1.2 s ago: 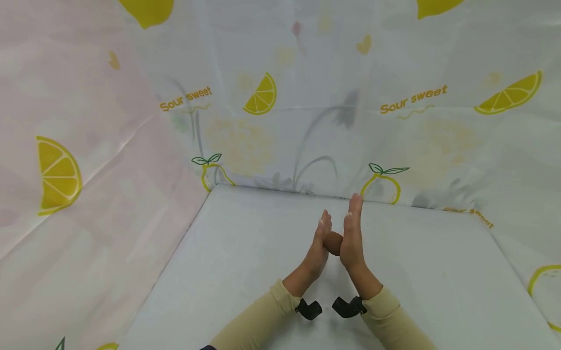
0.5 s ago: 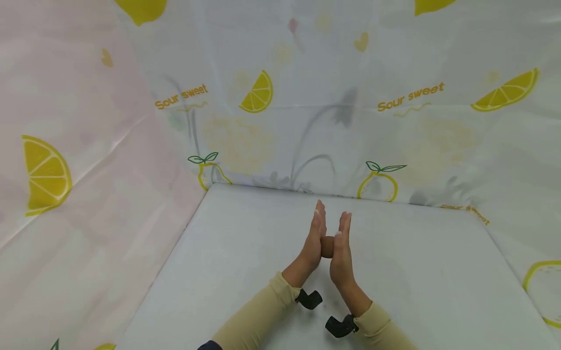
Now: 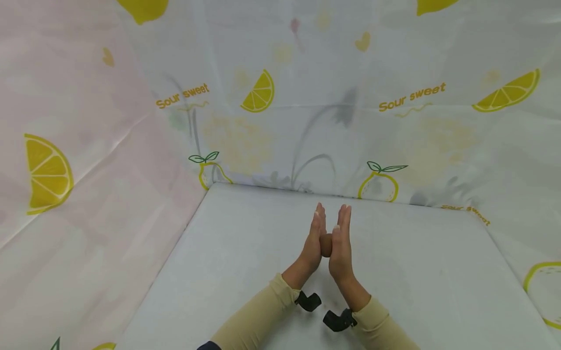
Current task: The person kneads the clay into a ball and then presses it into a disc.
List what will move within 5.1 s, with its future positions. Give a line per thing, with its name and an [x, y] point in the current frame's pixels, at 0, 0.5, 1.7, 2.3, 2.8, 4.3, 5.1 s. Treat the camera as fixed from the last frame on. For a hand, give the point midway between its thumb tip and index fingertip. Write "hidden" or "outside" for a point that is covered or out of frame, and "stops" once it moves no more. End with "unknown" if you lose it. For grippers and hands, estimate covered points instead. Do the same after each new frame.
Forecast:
brown clay ball: [326, 245] [325, 242] [331, 239] [336, 239] [339, 242] [349, 255] hidden
left hand: [314, 208] [312, 208] [317, 209] [319, 215] [318, 219] [319, 237] [318, 238]
right hand: [339, 217] [337, 213] [340, 212] [343, 212] [346, 216] [351, 230] [339, 234]

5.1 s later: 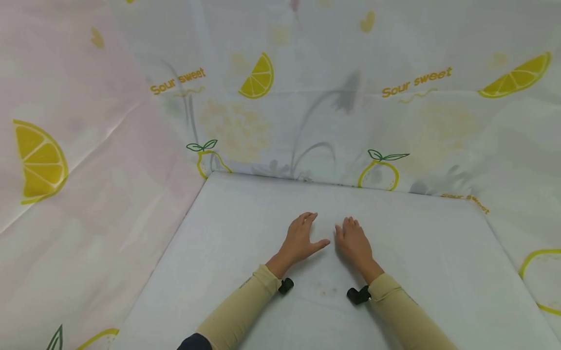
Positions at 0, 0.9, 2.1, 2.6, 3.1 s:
left hand: [318, 228] [313, 229] [295, 226] [290, 224] unknown

